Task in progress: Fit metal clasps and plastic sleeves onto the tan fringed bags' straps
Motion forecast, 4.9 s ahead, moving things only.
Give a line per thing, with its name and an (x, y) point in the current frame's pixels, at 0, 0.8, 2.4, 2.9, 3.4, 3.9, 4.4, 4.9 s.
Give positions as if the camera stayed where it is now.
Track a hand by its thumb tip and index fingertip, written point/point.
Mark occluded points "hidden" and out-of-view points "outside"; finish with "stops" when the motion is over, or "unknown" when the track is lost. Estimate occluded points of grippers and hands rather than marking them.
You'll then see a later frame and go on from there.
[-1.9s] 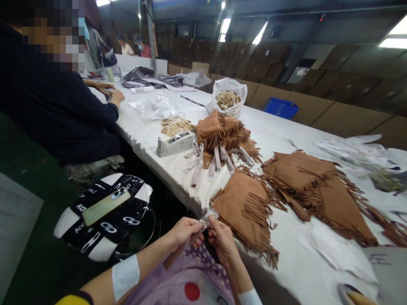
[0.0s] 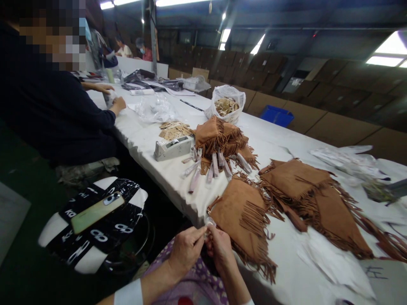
strap in clear plastic sleeve: (207, 227) (204, 233) hidden hidden (200, 242) (204, 237) (205, 235) (206, 234)
piece of clear tape: hidden hidden hidden outside outside outside (207, 240) hidden
left hand: (203, 234)/(210, 230) (204, 229)/(205, 239) unknown
right hand: (208, 220)/(207, 236) (209, 222)/(207, 237) outside outside outside (239, 269)/(237, 278) (209, 238)/(207, 251) (206, 234)/(208, 250)

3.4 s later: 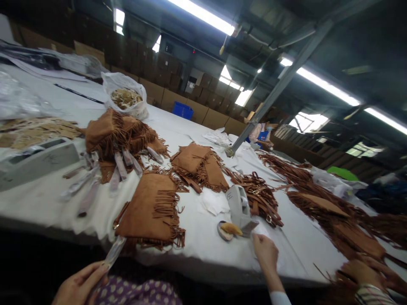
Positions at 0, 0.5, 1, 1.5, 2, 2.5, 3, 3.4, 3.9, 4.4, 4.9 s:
strap in clear plastic sleeve: (113, 256) (117, 247) (117, 244) (118, 243) (116, 247) (117, 244) (119, 246) (122, 246) (122, 248) (108, 265) (108, 265)
piece of clear tape: (252, 231) (201, 239) (109, 253) hidden hidden hidden hidden hidden hidden hidden hidden
left hand: (113, 259)/(113, 262) (111, 251)/(114, 257) (110, 250)/(116, 251) unknown
right hand: (257, 234)/(253, 238) (147, 254)/(149, 263) (110, 249)/(113, 263) (109, 245)/(116, 261) (108, 253)/(119, 248) (121, 249)/(130, 238) (108, 255)/(128, 234) (112, 253)/(129, 236) (117, 252)/(131, 235) (144, 229)/(148, 215) (144, 233)/(148, 218)

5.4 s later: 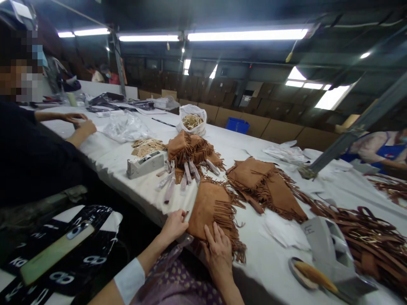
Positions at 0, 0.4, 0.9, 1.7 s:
tan fringed bag: (213, 213) (213, 213) (215, 215) (222, 215)
strap in clear plastic sleeve: (177, 252) (177, 252) (177, 252) (209, 275)
left hand: (184, 222)/(186, 217) (182, 222)/(183, 216) (187, 225)/(185, 222) (230, 243)/(220, 244)
right hand: (207, 240)/(206, 225) (208, 242)/(206, 226) (207, 242)/(206, 227) (234, 251)/(227, 232)

